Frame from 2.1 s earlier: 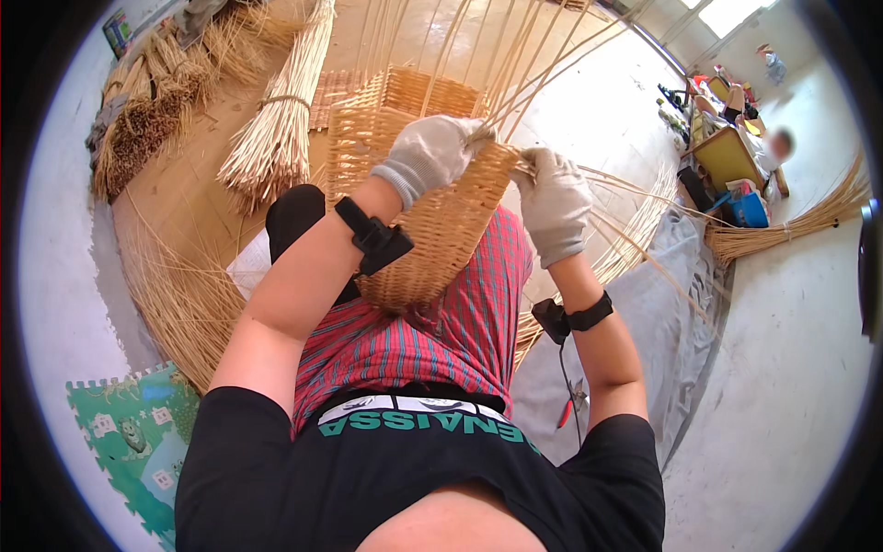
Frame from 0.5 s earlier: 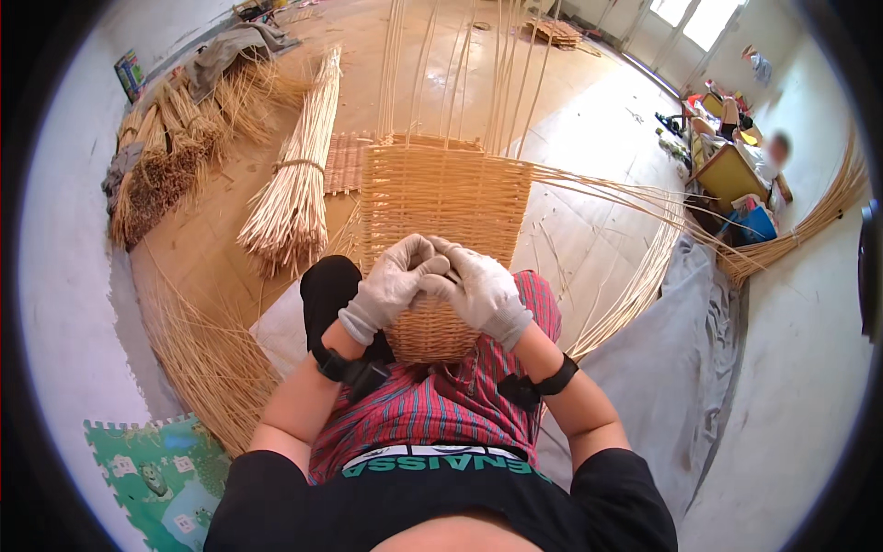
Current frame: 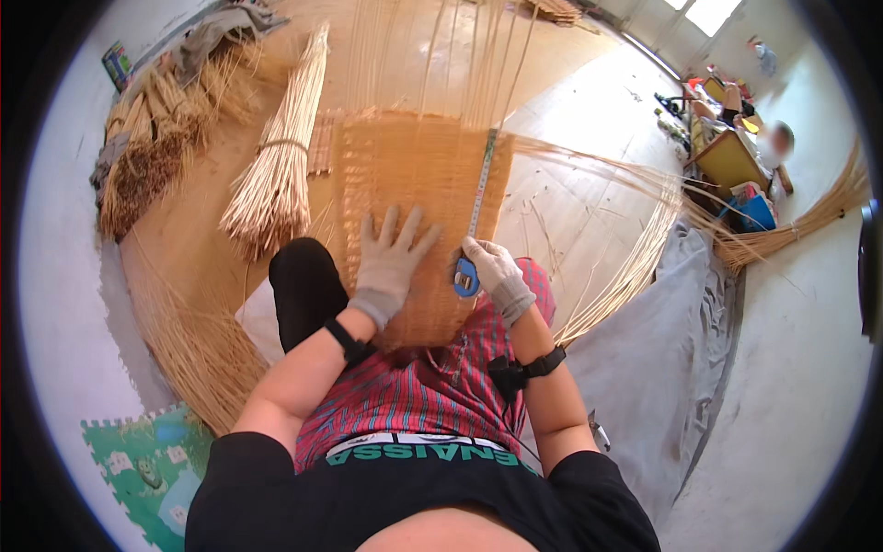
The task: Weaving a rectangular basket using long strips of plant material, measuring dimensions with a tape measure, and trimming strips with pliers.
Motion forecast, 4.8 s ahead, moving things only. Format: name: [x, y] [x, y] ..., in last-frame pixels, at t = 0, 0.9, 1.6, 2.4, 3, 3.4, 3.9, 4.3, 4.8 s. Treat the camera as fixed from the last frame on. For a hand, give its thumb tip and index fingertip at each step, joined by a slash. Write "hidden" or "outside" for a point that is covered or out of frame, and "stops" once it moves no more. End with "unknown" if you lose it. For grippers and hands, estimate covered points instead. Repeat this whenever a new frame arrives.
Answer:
rectangular wicker basket: [421, 214] [417, 192] [412, 238] [403, 242] [418, 245] [413, 242] [412, 229] [442, 241] [443, 221]
blue tape measure: [465, 277] [460, 334] [498, 296] [487, 258] [549, 225] [553, 217] [531, 417] hidden hidden
left hand: [415, 260]/[439, 221] [407, 264]/[416, 201] [353, 214]/[339, 191] [329, 202]/[330, 187] [321, 199]/[319, 189] [307, 192]/[290, 172] [508, 249]/[503, 211] [495, 274]/[494, 233] [438, 191]/[399, 134]
right hand: [466, 237]/[453, 255] [453, 311]/[455, 321] [481, 266]/[482, 286] [471, 242]/[489, 254] [535, 222]/[542, 227] [548, 225]/[548, 222] [494, 353]/[495, 330] [473, 328]/[499, 307] [450, 247]/[474, 212]

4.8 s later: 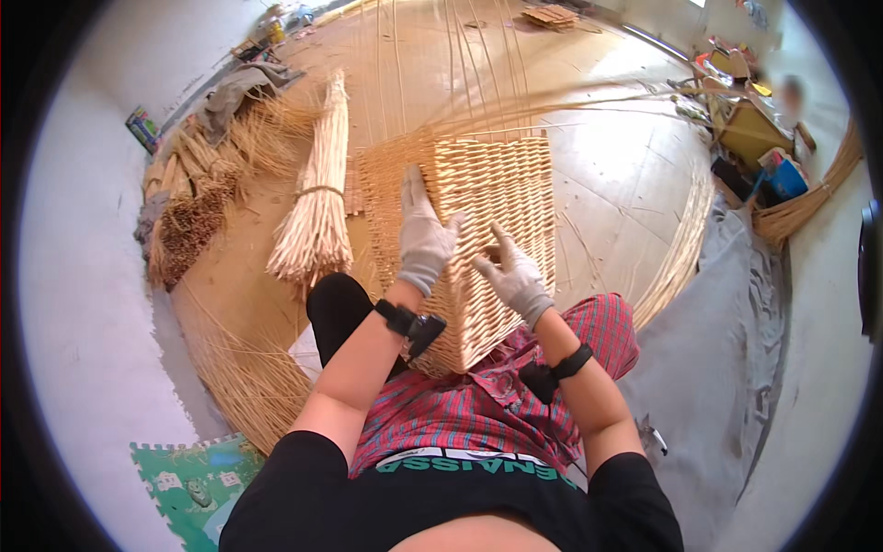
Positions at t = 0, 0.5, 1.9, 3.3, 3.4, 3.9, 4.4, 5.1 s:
rectangular wicker basket: [466, 241] [435, 240] [435, 253] [458, 240] [448, 240] [443, 249] [443, 245] [433, 257]
left hand: [457, 214]/[411, 167] [354, 235]/[330, 207] [344, 263]/[340, 260] [412, 217]/[404, 188] [400, 218]/[403, 192] [342, 238]/[346, 237] [405, 247]/[388, 223] [412, 248]/[407, 240]
right hand: [477, 265]/[497, 229] [504, 217]/[518, 213] [372, 268]/[373, 249] [397, 296]/[388, 275] [382, 306]/[370, 285] [381, 231]/[397, 216] [402, 218]/[393, 213] [408, 212]/[395, 207]

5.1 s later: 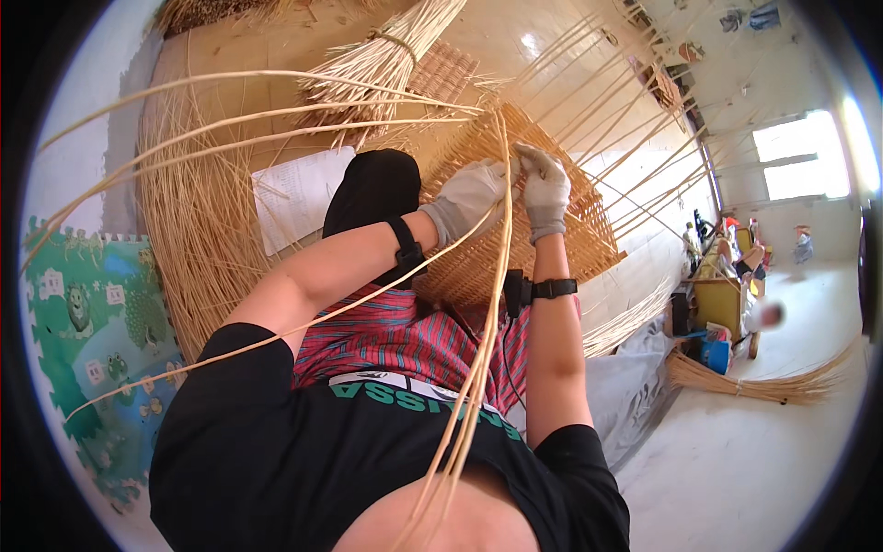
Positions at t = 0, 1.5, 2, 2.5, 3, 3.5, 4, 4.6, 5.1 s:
rectangular wicker basket: [517, 214] [529, 217] [535, 207] [531, 213] [542, 211] [533, 210] [529, 209] [526, 218] [542, 216]
left hand: [512, 195]/[509, 182] [357, 144]/[360, 132] [482, 146]/[492, 120] [496, 156]/[487, 119] [502, 143]/[489, 111] [481, 130]/[481, 118] [476, 133]/[472, 112] [487, 122]/[476, 112] [496, 179]/[508, 145]
right hand: [525, 160]/[519, 147] [508, 170]/[509, 153] [429, 180]/[434, 173] [543, 171]/[527, 168] [510, 183]/[514, 170] [441, 170]/[443, 163] [433, 227]/[423, 238] [569, 109]/[549, 108] [562, 178]/[548, 169]

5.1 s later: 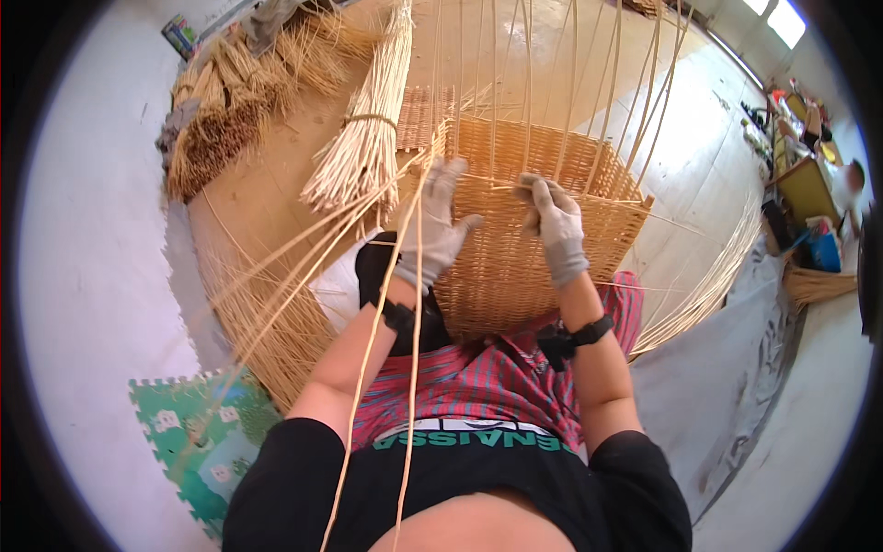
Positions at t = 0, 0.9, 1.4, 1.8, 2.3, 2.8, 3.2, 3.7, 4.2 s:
rectangular wicker basket: [535, 228] [534, 212] [521, 209] [522, 213] [509, 214] [527, 213] [530, 212] [528, 210] [513, 205]
left hand: [472, 216]/[456, 181] [486, 197]/[489, 159] [448, 205]/[435, 201] [497, 245]/[498, 235] [399, 184]/[392, 179] [446, 189]/[430, 153] [461, 176]/[431, 163] [426, 178]/[431, 162] [430, 183]/[420, 154]
right hand: [535, 176]/[521, 174] [478, 233]/[473, 203] [466, 175]/[486, 168] [488, 172]/[481, 167] [489, 184]/[479, 168] [496, 196]/[477, 192] [495, 191]/[489, 178] [436, 220]/[430, 205] [492, 201]/[477, 199]

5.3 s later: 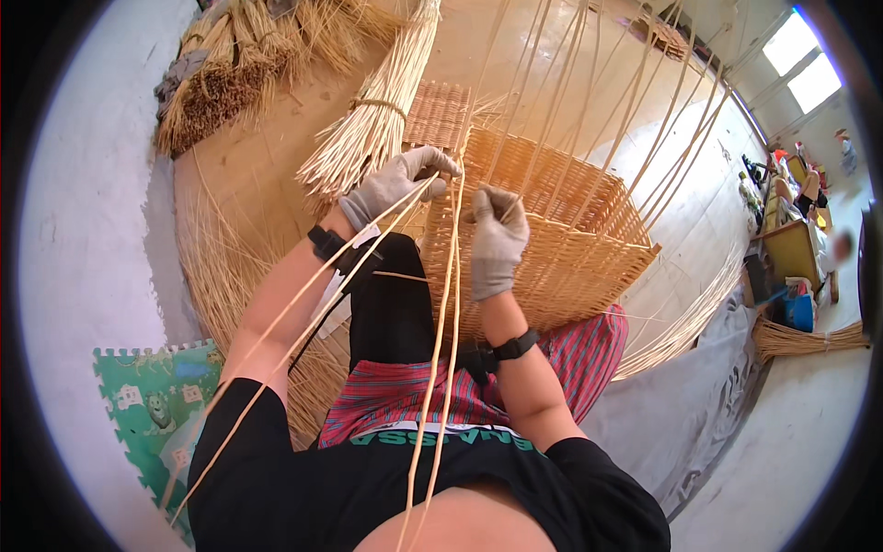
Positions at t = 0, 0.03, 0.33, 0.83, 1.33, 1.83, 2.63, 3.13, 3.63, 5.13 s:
left hand: [452, 188]/[456, 176] [453, 188]/[456, 176] [456, 184]/[456, 172] [455, 178]/[457, 173] [446, 263]/[452, 253] [424, 303]/[426, 285] [402, 212]/[400, 179] [467, 200]/[451, 175] [460, 175]/[444, 176] [523, 202]/[529, 161]
right hand: [471, 196]/[479, 191] [474, 192]/[483, 187] [479, 167]/[481, 154] [473, 168]/[475, 162] [408, 310]/[400, 317] [481, 276]/[469, 273] [465, 256]/[472, 253] [556, 193]/[556, 196] [552, 199]/[554, 203] [525, 234]/[524, 233]

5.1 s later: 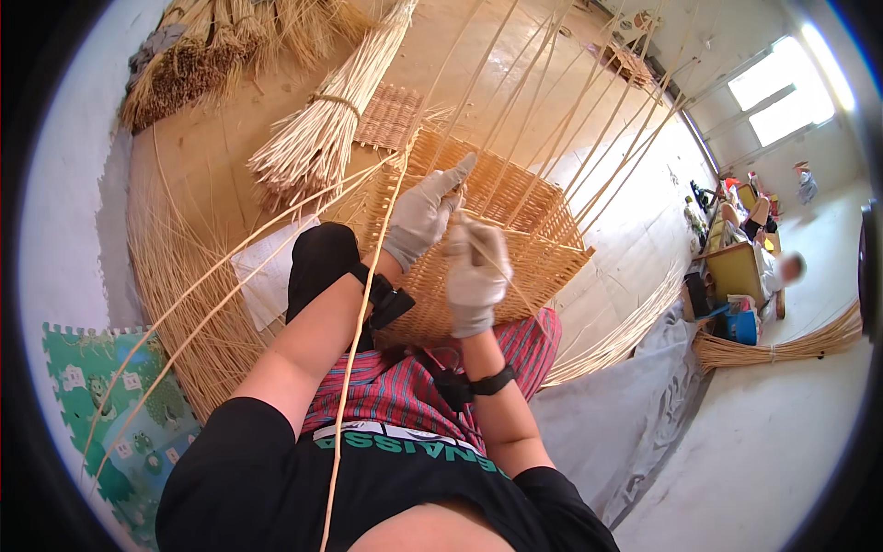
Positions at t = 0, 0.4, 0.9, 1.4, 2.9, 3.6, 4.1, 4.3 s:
left hand: [462, 200]/[471, 161] [402, 205]/[404, 198] [421, 205]/[415, 191] [460, 247]/[461, 241] [414, 196]/[398, 173] [394, 176]/[397, 172] stops
right hand: [461, 226]/[460, 226] [428, 205]/[450, 187] [449, 184]/[449, 179] [448, 193]/[441, 184] [478, 195]/[471, 188] [415, 222]/[410, 203] [347, 259]/[343, 251] [431, 208]/[445, 203]

